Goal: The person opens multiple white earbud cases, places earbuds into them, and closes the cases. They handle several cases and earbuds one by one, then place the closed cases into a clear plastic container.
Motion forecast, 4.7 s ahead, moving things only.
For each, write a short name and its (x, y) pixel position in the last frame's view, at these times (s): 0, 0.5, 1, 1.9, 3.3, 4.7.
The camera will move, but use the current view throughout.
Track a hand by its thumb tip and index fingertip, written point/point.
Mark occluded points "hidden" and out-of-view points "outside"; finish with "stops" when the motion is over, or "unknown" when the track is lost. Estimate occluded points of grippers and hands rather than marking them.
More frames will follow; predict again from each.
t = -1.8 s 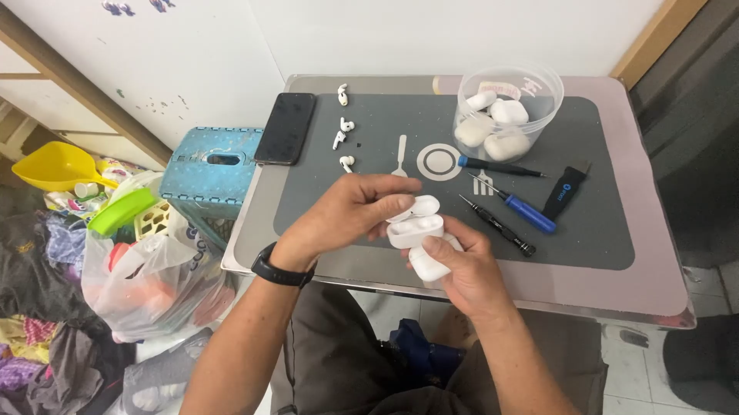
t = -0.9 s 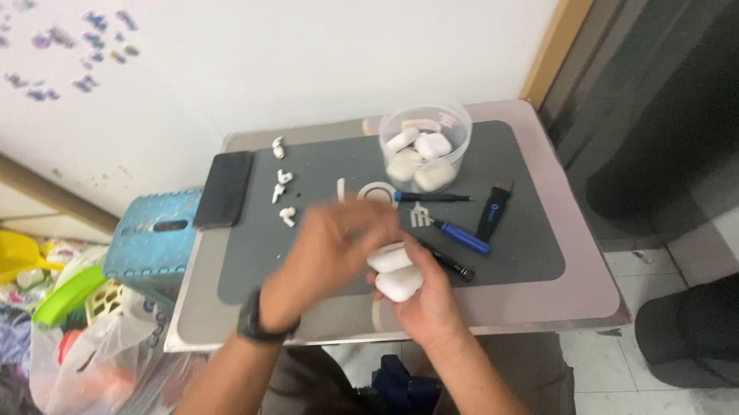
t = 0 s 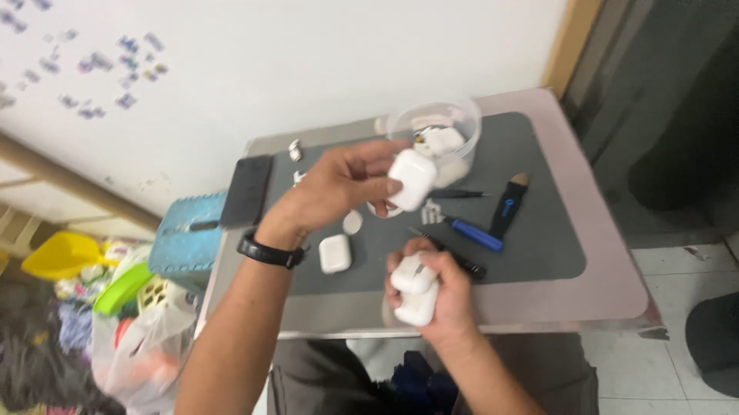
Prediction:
white earbud case with grey hinge: (413, 274) (391, 280) (402, 284) (408, 287) (372, 302) (380, 310)
white earbud case: (417, 305) (399, 306) (407, 315) (416, 314) (388, 325) (398, 332)
white earbud case with grey hinge: (410, 180) (384, 247) (364, 224) stops
off-white earbud case: (450, 168) (450, 168) (450, 168) (451, 114) (379, 260) (384, 240)
left hand: (397, 187)/(413, 145) (368, 257)/(380, 228) (380, 198)/(378, 187) (456, 127)/(458, 103) (347, 249)/(359, 236) (387, 153)/(398, 143)
right hand: (421, 261)/(410, 256) (390, 251)/(385, 239) (406, 253)/(380, 244) (406, 267)/(401, 270) (365, 281)/(365, 261) (369, 294)/(356, 275)

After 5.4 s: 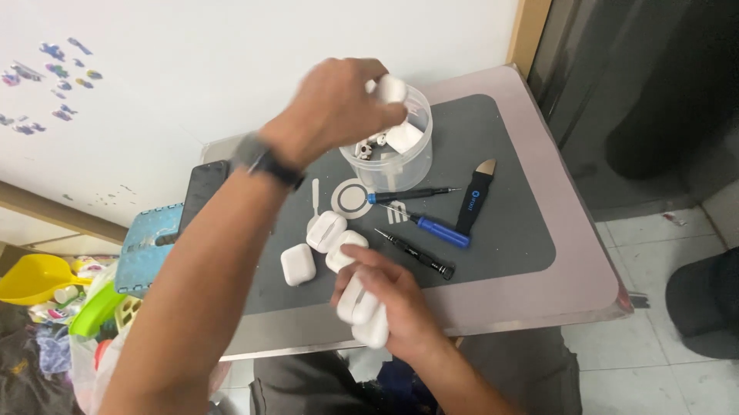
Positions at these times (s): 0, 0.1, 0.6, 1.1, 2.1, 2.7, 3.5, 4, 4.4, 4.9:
white earbud case with grey hinge: (359, 300) (363, 294) (358, 305) (350, 307) (357, 302) (382, 277) (392, 267) (374, 267) (399, 257) (379, 287)
white earbud case: (372, 330) (373, 326) (375, 325) (371, 325) (376, 325) (391, 306) (396, 299) (380, 307) (354, 309) (322, 304)
yellowed white earbud case: (389, 91) (370, 139) (325, 278) (325, 275) (331, 271) (282, 235) (266, 284) (260, 290) stops
left hand: (399, 109)/(382, 101) (378, 160)/(368, 107) (318, 314)/(324, 260) (284, 267)/(301, 257) (284, 280)/(288, 259) (234, 254)/(234, 232) (241, 304)/(239, 302) (369, 334)/(344, 294) (345, 336)/(318, 299) (308, 336)/(285, 298)
right hand: (359, 272)/(342, 251) (367, 268)/(349, 246) (331, 289)/(329, 273) (316, 300)/(317, 278) (327, 286)/(321, 273) (377, 255)/(355, 244) (390, 250)/(369, 229) (371, 272)/(375, 231) (394, 261)/(403, 220) (359, 293)/(346, 273)

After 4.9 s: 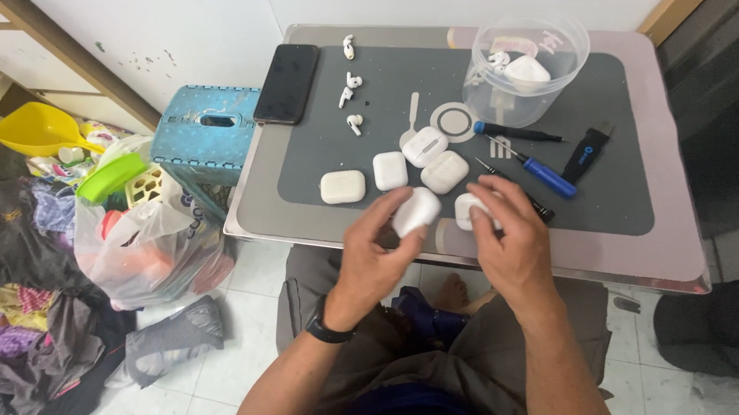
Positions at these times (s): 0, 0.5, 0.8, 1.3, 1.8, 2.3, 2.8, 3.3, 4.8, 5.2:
white earbud case with grey hinge: (475, 212) (495, 201) (509, 198) (481, 207) stops
white earbud case: (416, 213) (413, 215) (413, 210) (414, 204) (399, 204) stops
white earbud case with grey hinge: (527, 70) (527, 70) (527, 70) (527, 70) (537, 73) (584, 2) (480, 186) (427, 235) (429, 251) (455, 246)
left hand: (425, 232)/(412, 189) (419, 233)/(423, 207) (416, 229)/(426, 210) (425, 222)/(425, 203) (526, 58)/(560, 65) (607, 9)/(609, 5) (461, 184)/(510, 173) (448, 264)/(424, 211) (407, 242)/(422, 223) (428, 258)/(432, 225)
right hand: (476, 207)/(468, 184) (495, 210)/(497, 182) (538, 184)/(512, 176) (485, 222)/(489, 198) (501, 208)/(507, 194) (569, 203)/(555, 190) (493, 212)/(485, 185) (423, 252)/(461, 209) (430, 269)/(416, 265) (462, 258)/(455, 237)

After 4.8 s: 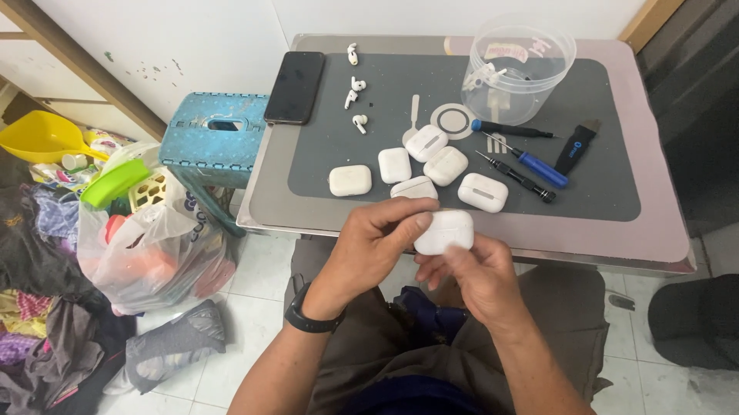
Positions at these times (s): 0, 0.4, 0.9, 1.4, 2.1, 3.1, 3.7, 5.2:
yellowed white earbud case: (350, 180) (350, 180) (351, 180) (341, 181) (336, 173) (394, 173) (527, 146) (575, 155)
white earbud case with grey hinge: (443, 232) (466, 229) (543, 181) (539, 176) (408, 172) (369, 161) stops
left hand: (426, 218)/(439, 200) (444, 235)/(447, 205) (348, 194)/(342, 150) (339, 195)/(340, 158) (340, 185)/(329, 152) (366, 164)/(371, 156) (499, 120)/(506, 115) (517, 60)/(519, 74)
right hand: (444, 248)/(430, 247) (472, 241)/(465, 223) (527, 188)/(548, 171) (529, 174)/(547, 159) (406, 175)/(393, 156) (383, 173)/(399, 142) (546, 135)/(549, 119) (580, 153)/(606, 134)

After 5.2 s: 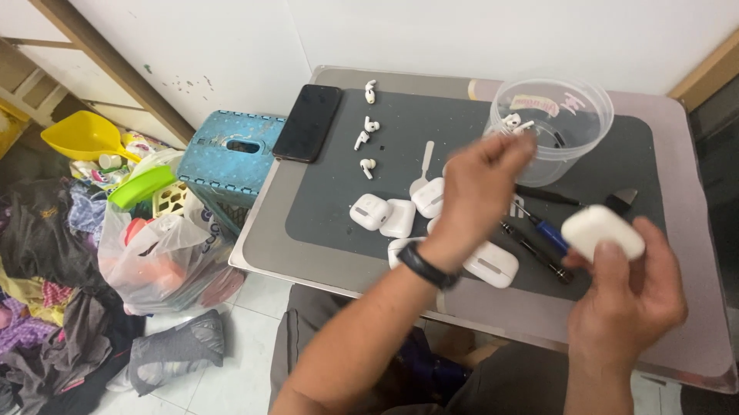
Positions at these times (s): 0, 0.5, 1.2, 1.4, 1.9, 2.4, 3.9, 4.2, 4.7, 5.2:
yellowed white earbud case: (602, 234) (459, 413) (428, 374) (427, 365) (479, 295) (540, 275) (528, 273) (530, 268) (541, 270) (464, 269)
white earbud: (367, 167) (367, 167) (367, 167) (367, 167) (367, 167) (370, 165) (342, 201) (342, 201) (342, 201) (318, 175)
left hand: (534, 138)/(537, 149) (466, 328)/(472, 308) (428, 379)/(437, 338) (440, 337)/(452, 305) (354, 171)/(358, 163) (370, 168)/(366, 174) (500, 215)/(520, 195) (509, 106)/(512, 96) (327, 199)/(334, 174) (315, 184)/(323, 166)
right hand: (605, 242)/(640, 222) outside/(474, 390) (427, 396)/(427, 364) (427, 393)/(436, 362) (469, 324)/(487, 284) (522, 297)/(536, 265) (522, 298)/(530, 275) (523, 292)/(523, 269) (532, 295)/(537, 265) (458, 288)/(458, 269)

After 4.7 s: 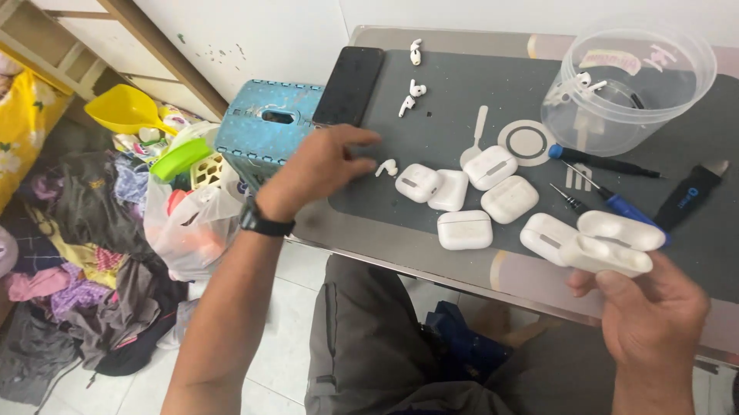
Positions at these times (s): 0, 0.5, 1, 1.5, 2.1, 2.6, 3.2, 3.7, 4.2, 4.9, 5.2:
yellowed white earbud case: (612, 246) (522, 241) (519, 241) (518, 242) (514, 243) (512, 249) (511, 248) (506, 245) (505, 247) (512, 249) (511, 249)
white earbud: (387, 167) (364, 139) (344, 143) (350, 150) (390, 169) stops
white earbud: (406, 106) (406, 106) (406, 106) (406, 106) (410, 100) (394, 109) (388, 118) (432, 184) (488, 249) (483, 249) (483, 252)
left hand: (372, 165)/(380, 138) (361, 148)/(369, 129) (346, 156)/(355, 126) (349, 160)/(358, 138) (409, 105)/(395, 115) (400, 108)/(409, 107) (397, 123)/(396, 117) (435, 205)/(436, 173) (482, 253)/(506, 234) (473, 254)/(509, 240) (476, 273)/(510, 235)
right hand: (600, 272)/(607, 239) (516, 262)/(516, 241) (518, 266)/(516, 241) (517, 264)/(514, 241) (510, 265)/(508, 252) (507, 276)/(508, 248) (506, 275)/(508, 249) (501, 272)/(511, 246) (499, 276)/(513, 243) (501, 277)/(513, 243) (500, 278)/(506, 250)

